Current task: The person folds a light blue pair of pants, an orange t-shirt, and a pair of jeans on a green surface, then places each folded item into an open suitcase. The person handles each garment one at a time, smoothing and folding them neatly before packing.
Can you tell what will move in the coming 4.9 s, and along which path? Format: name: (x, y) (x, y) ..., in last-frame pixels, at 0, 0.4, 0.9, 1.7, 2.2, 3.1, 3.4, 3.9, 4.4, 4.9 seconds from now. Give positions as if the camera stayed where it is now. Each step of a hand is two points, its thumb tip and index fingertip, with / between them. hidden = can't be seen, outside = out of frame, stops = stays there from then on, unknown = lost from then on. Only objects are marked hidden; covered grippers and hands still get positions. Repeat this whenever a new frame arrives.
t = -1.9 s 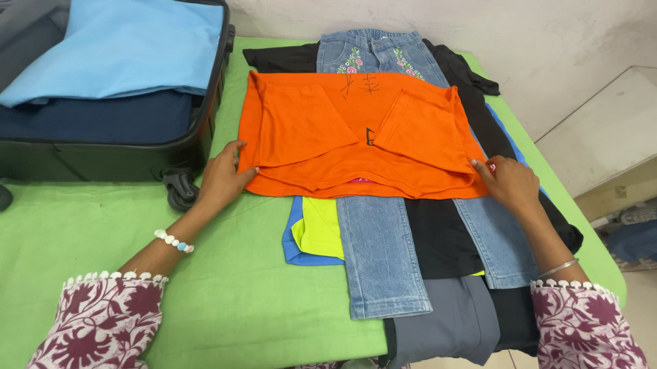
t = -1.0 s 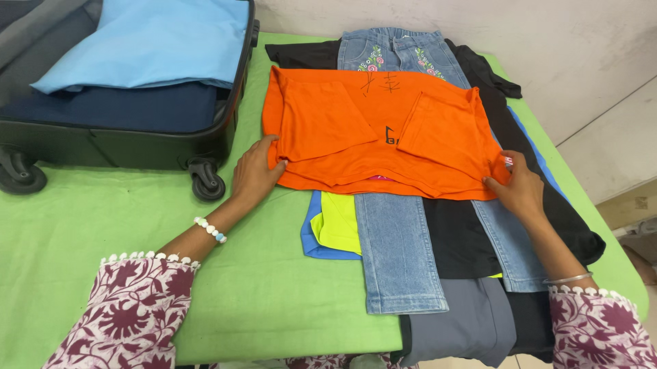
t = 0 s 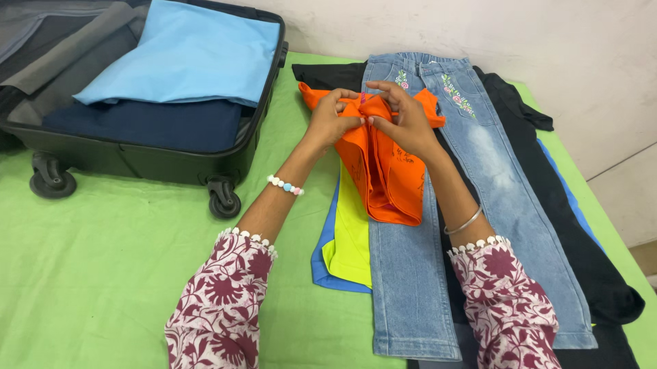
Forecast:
orange t-shirt: (382, 152) (381, 156) (380, 162) (397, 159) (440, 113) (353, 158) (363, 101) (328, 102) (207, 89) (195, 106)
left hand: (363, 122)/(360, 97) (362, 132)/(363, 98) (346, 134)/(363, 100) (411, 133)/(400, 68) (381, 135)/(386, 120) (301, 63)/(310, 4) (281, 51)/(285, 26) (243, 48)/(233, 2) (74, 55)/(52, 34) (61, 94)/(64, 93)
right hand: (372, 120)/(369, 87) (365, 123)/(362, 89) (367, 135)/(361, 113) (399, 106)/(400, 95) (511, 48)/(522, 61) (414, 109)/(420, 59) (438, 74)/(461, 43) (387, 43)/(391, 33) outside (129, 44)/(108, 13)

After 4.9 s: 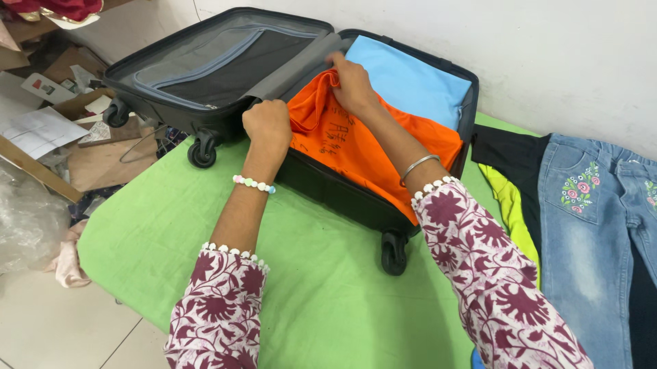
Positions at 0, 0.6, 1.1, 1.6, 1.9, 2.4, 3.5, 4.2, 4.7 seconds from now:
orange t-shirt: (359, 146) (358, 151) (355, 140) (360, 143) (358, 143) (370, 143) (402, 153) stops
blue jeans with floral embroidery: (611, 231) (611, 231) (611, 231) (611, 231) (611, 231) (611, 231) (611, 231) outside (593, 315)
left hand: (275, 119)/(277, 118) (351, 141)/(344, 124) (343, 121)/(324, 90) (337, 118)/(313, 97) (341, 105)/(321, 87) (327, 160)/(299, 139) (560, 194)/(536, 189) (562, 141)/(554, 162) (527, 189)/(501, 179)
right hand: (338, 87)/(334, 60) (391, 192)/(383, 153) (376, 187)/(386, 135) (395, 190)/(390, 130) (392, 186)/(386, 150) (411, 211)/(396, 197) (642, 244)/(640, 229) outside (640, 249)/outside

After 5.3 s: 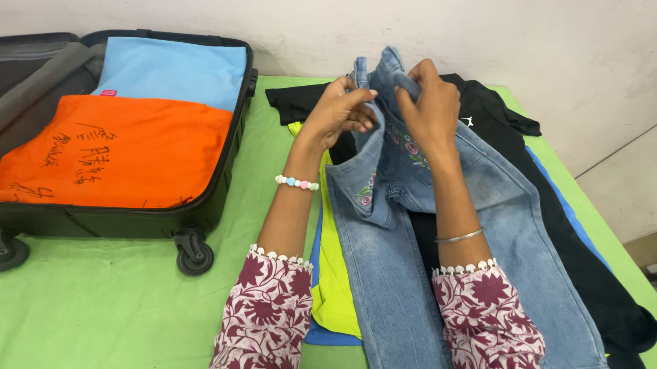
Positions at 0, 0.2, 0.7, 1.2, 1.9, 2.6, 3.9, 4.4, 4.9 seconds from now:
blue jeans with floral embroidery: (400, 195) (400, 194) (400, 193) (382, 174) (301, 186) (283, 164) (326, 81) (323, 138) (328, 142)
neon yellow t-shirt: (333, 246) (333, 246) (333, 246) (333, 246) (333, 246) (398, 228) (433, 219) stops
left hand: (370, 93)/(359, 93) (380, 86)/(366, 89) (379, 70)/(347, 70) (290, 42)/(262, 22) (116, 102)/(106, 121) (74, 80)/(87, 78) (153, 55)/(133, 51) (200, 121)/(162, 100) (188, 105)/(134, 67)
right hand: (401, 87)/(415, 83) (388, 87)/(399, 80) (374, 116)/(382, 89) (364, 124)/(367, 69) (363, 186)/(345, 177) (425, 209)/(422, 194) (534, 111)/(527, 100) (489, 152)/(484, 152) (512, 148)/(513, 159)

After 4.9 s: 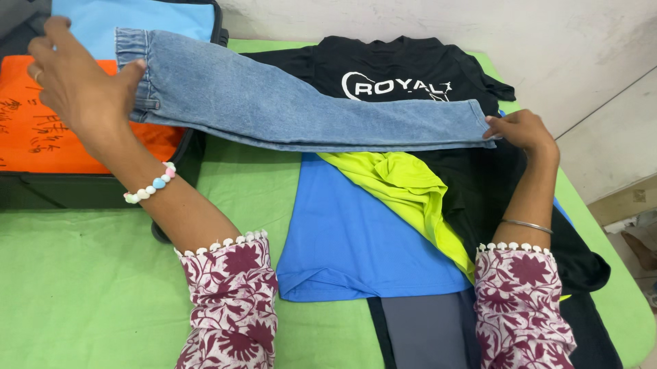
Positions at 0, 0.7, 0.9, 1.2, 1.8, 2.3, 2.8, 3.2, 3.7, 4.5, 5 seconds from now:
blue jeans with floral embroidery: (303, 115) (298, 121) (305, 126) (310, 125) (310, 128) (317, 128) (383, 127) (362, 127) (333, 130) (329, 130) (388, 128)
left hand: (147, 73)/(78, 28) (350, 137)/(332, 107) (332, 143)/(312, 113) (330, 165)/(326, 137) (318, 162)/(325, 144) (326, 169)/(329, 144) (330, 170)/(344, 154) (336, 173)/(340, 153) (336, 174)/(336, 154) (341, 163)/(334, 131) (344, 175)/(343, 148)
right hand: (486, 120)/(487, 131) (422, 134)/(447, 113) (442, 127)/(467, 116) (476, 129)/(487, 125) (479, 131)/(490, 130) (477, 134)/(495, 141) (559, 123)/(577, 127) (483, 90)/(496, 81) (429, 122)/(446, 120) (423, 137)/(435, 118) (504, 103)/(523, 80)

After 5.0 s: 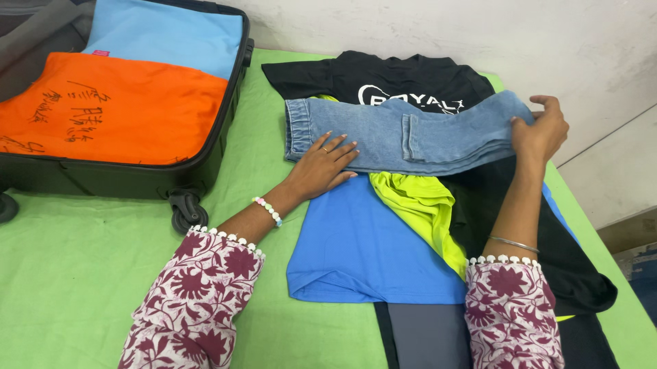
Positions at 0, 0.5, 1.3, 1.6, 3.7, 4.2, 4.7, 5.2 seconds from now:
blue jeans with floral embroidery: (402, 135) (350, 131) (342, 124) (339, 128) hidden (184, 33) (183, 27) (175, 31)
left hand: (356, 177)/(358, 151) (308, 108)/(316, 103) (308, 108)/(304, 78) (340, 136)/(337, 100) unknown
right hand: (517, 120)/(537, 99) (367, 106)/(368, 82) (381, 112)/(390, 79) (342, 129)/(348, 92) (305, 145)/(302, 130) (302, 147)/(300, 134) (300, 148)/(300, 134) (298, 151)/(299, 136)

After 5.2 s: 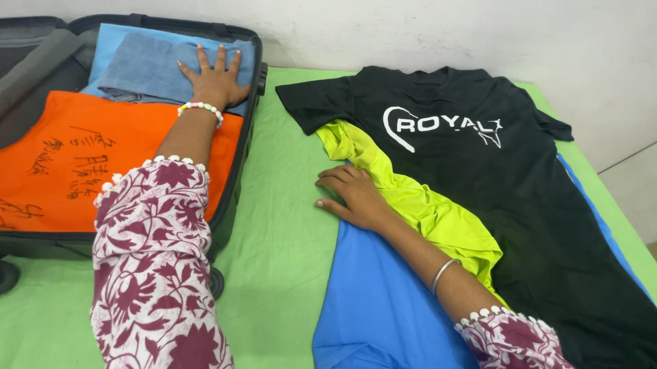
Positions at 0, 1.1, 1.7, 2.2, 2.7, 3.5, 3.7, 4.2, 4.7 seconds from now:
blue jeans with floral embroidery: (174, 70) (170, 107) stops
black ROYAL t-shirt: (491, 193) (491, 193) (495, 222) (496, 245) (496, 245) (495, 240) (485, 222) (473, 216) (455, 202)
neon yellow t-shirt: (423, 205) (441, 255) (409, 343) outside stops
left hand: (252, 87)/(237, 53) (408, 267)/(412, 220) (382, 223)/(383, 194) (397, 257)/(397, 222) (420, 359)/(435, 312) (453, 368)/(464, 358) (430, 339)/(431, 329) (359, 255)/(373, 239) (292, 169)/(298, 166)
right hand: (318, 206)/(319, 186) (420, 237)/(410, 197) (427, 291)/(413, 282) (414, 284)/(404, 238) outside/(471, 356) outside/(508, 339) (611, 340)/(590, 306) outside (601, 296)/(605, 287)

